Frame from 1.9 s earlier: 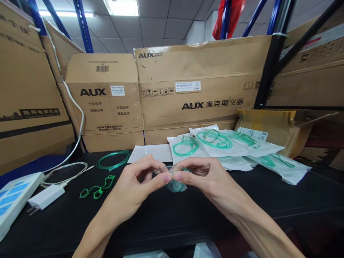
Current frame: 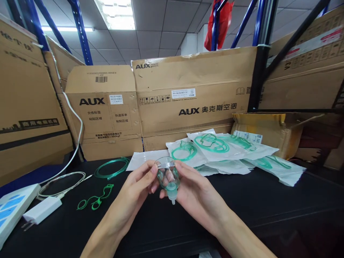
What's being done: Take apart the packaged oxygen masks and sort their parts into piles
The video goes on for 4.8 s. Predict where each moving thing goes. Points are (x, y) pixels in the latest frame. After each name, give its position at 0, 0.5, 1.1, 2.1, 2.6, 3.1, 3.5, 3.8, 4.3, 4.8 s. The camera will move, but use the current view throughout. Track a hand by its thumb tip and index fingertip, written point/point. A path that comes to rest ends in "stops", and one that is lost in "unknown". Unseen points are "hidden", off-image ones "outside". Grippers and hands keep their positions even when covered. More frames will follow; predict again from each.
clear oxygen mask: (168, 178) (168, 182) (164, 186) (161, 184) (162, 189) (163, 190) (166, 191) (167, 187) (168, 182) (168, 183)
left hand: (159, 163)/(165, 176) (160, 167)/(169, 174) (159, 170)/(165, 179) (158, 168)/(160, 178) (161, 174)/(158, 188) (162, 178)/(158, 191) (162, 177)/(161, 192) (164, 176)/(163, 188) (159, 166)/(167, 176) (162, 172)/(169, 181)
right hand: (175, 163)/(172, 173) (175, 164)/(169, 172) (171, 169)/(165, 176) (167, 171)/(163, 181) (163, 175)/(157, 179) (161, 177)/(159, 186) (162, 178)/(161, 187) (165, 174)/(160, 182) (174, 164)/(167, 175) (172, 166)/(163, 173)

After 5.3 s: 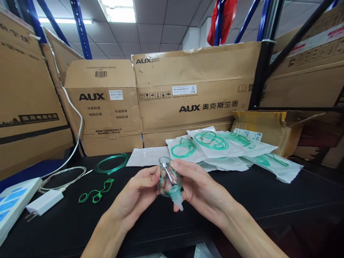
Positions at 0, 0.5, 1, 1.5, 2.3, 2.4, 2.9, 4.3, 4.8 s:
clear oxygen mask: (169, 181) (173, 175) (166, 172) (172, 191) (182, 193) stops
green elastic strap: (97, 193) (97, 193) (97, 193) (120, 197) (152, 203) (155, 203) (150, 209) (149, 193) (140, 165)
left hand: (165, 172)/(168, 180) (166, 167)/(173, 176) (165, 165)/(171, 171) (122, 176)/(119, 179) (154, 182)/(153, 190) (152, 185)/(152, 190) (149, 195)/(156, 194) (150, 170)/(151, 171) (135, 164)/(138, 164)
right hand: (171, 162)/(169, 173) (173, 159)/(170, 158) (168, 175)/(162, 163) (175, 193)/(170, 181) (184, 197)/(176, 182) (180, 194)/(173, 180) (163, 205)/(154, 209) (165, 170)/(166, 177) (184, 159)/(176, 156)

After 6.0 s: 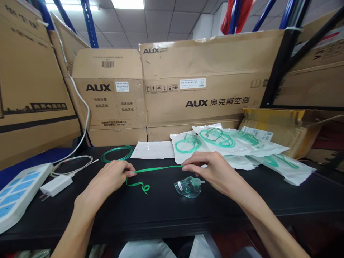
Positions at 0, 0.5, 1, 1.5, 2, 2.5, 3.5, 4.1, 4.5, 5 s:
clear oxygen mask: (189, 187) (189, 187) (189, 187) (183, 164) (179, 160) (178, 162) (173, 163) (170, 162) (170, 167) (173, 170)
green elastic strap: (144, 172) (144, 175) (174, 171) (168, 168) (163, 165) (168, 165) (170, 176) (169, 176) (166, 175) (172, 177)
left hand: (131, 172)/(134, 174) (131, 169)/(139, 163) (172, 171)/(178, 171) (166, 161)/(168, 164) (169, 165)/(172, 169) (169, 165)/(171, 170) (175, 168)/(175, 175) (174, 164)/(173, 175) (172, 161)/(172, 176) (173, 165)/(172, 181)
right hand: (184, 166)/(183, 169) (182, 169)/(174, 173) (174, 172)/(175, 175) (177, 165)/(175, 158) (176, 157)/(172, 149) (173, 159)/(171, 152) (172, 161)/(168, 148) (173, 163)/(173, 166) (173, 165)/(172, 171) (185, 156)/(184, 161)

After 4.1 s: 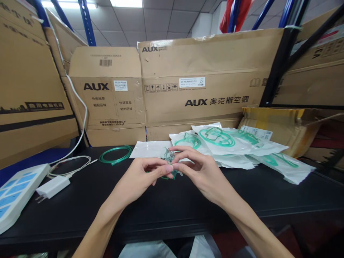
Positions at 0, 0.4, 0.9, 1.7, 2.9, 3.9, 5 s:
clear oxygen mask: (170, 162) (171, 167) (173, 170) (169, 167) (171, 167) (167, 169) (167, 168)
green elastic strap: (169, 176) (166, 176) (172, 177) (163, 180) (165, 177) (158, 188) (158, 188)
left hand: (173, 165)/(173, 175) (171, 161)/(172, 176) (172, 165)/(172, 181) (162, 163)/(158, 178) (155, 174)/(153, 178) (154, 166)/(158, 165) (155, 164)/(157, 165)
right hand: (172, 163)/(173, 167) (173, 165)/(171, 171) (185, 156)/(184, 161) (167, 173)/(166, 158) (169, 176)/(171, 165) (174, 169)/(170, 160) (173, 169)/(171, 159)

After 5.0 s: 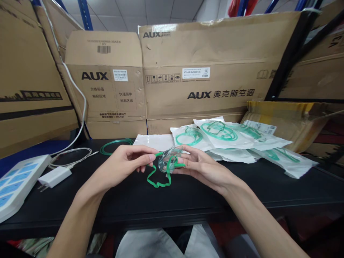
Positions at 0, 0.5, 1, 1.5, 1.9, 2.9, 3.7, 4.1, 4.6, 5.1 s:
clear oxygen mask: (170, 160) (171, 158) (171, 157) (171, 159) (172, 161) (175, 162) (175, 167) (181, 178) (174, 156) (179, 155)
green elastic strap: (160, 179) (160, 178) (157, 176) (157, 177) (159, 170) (164, 165) (171, 166) (174, 167) (164, 152) (168, 163)
left hand: (157, 156)/(159, 157) (155, 155)/(156, 157) (158, 153)/(156, 160) (160, 158)/(156, 167) (165, 160)/(161, 169) (169, 151)/(167, 168) (173, 159)/(171, 172) (180, 176)/(177, 181) (173, 156)/(172, 163) (135, 151)/(135, 153)
right hand: (176, 160)/(173, 151) (177, 160)/(174, 149) (176, 159)/(175, 151) (172, 165)/(174, 153) (179, 149)/(173, 154) (170, 156)/(170, 161) (192, 135)/(190, 141) (170, 153)/(168, 158) (172, 149)/(169, 151) (176, 153)/(174, 146)

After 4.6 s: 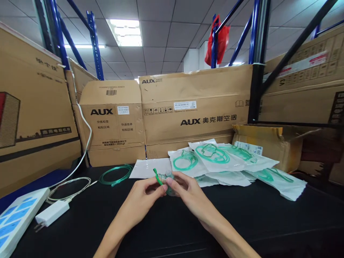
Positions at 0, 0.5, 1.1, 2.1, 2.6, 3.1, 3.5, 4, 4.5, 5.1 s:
clear oxygen mask: (169, 184) (174, 182) (179, 184) (195, 180) (193, 184) (182, 201) (184, 197) (179, 199) stops
green elastic strap: (159, 180) (164, 191) (167, 195) (180, 196) (180, 204) (177, 214) (176, 222) (170, 212) (169, 215) (168, 211)
coiled green tubing: (116, 175) (116, 172) (115, 194) (147, 216) (161, 214) (160, 212) (155, 214) stops
left hand: (167, 184)/(167, 191) (133, 179)/(133, 180) (121, 207)/(120, 206) (159, 242)/(156, 212) (150, 242)/(163, 233) (159, 218)/(158, 221) (157, 212)/(158, 214) (160, 204)/(162, 203) (158, 201)/(161, 201) (161, 193)/(164, 193)
right hand: (166, 178)/(164, 179) (170, 181)/(169, 173) (172, 179)/(171, 176) (182, 177)/(185, 178) (180, 178)/(185, 182) (170, 186)/(177, 198) (175, 186)/(179, 194) (170, 207)/(172, 207) (165, 208)/(173, 212) (166, 199)/(175, 208)

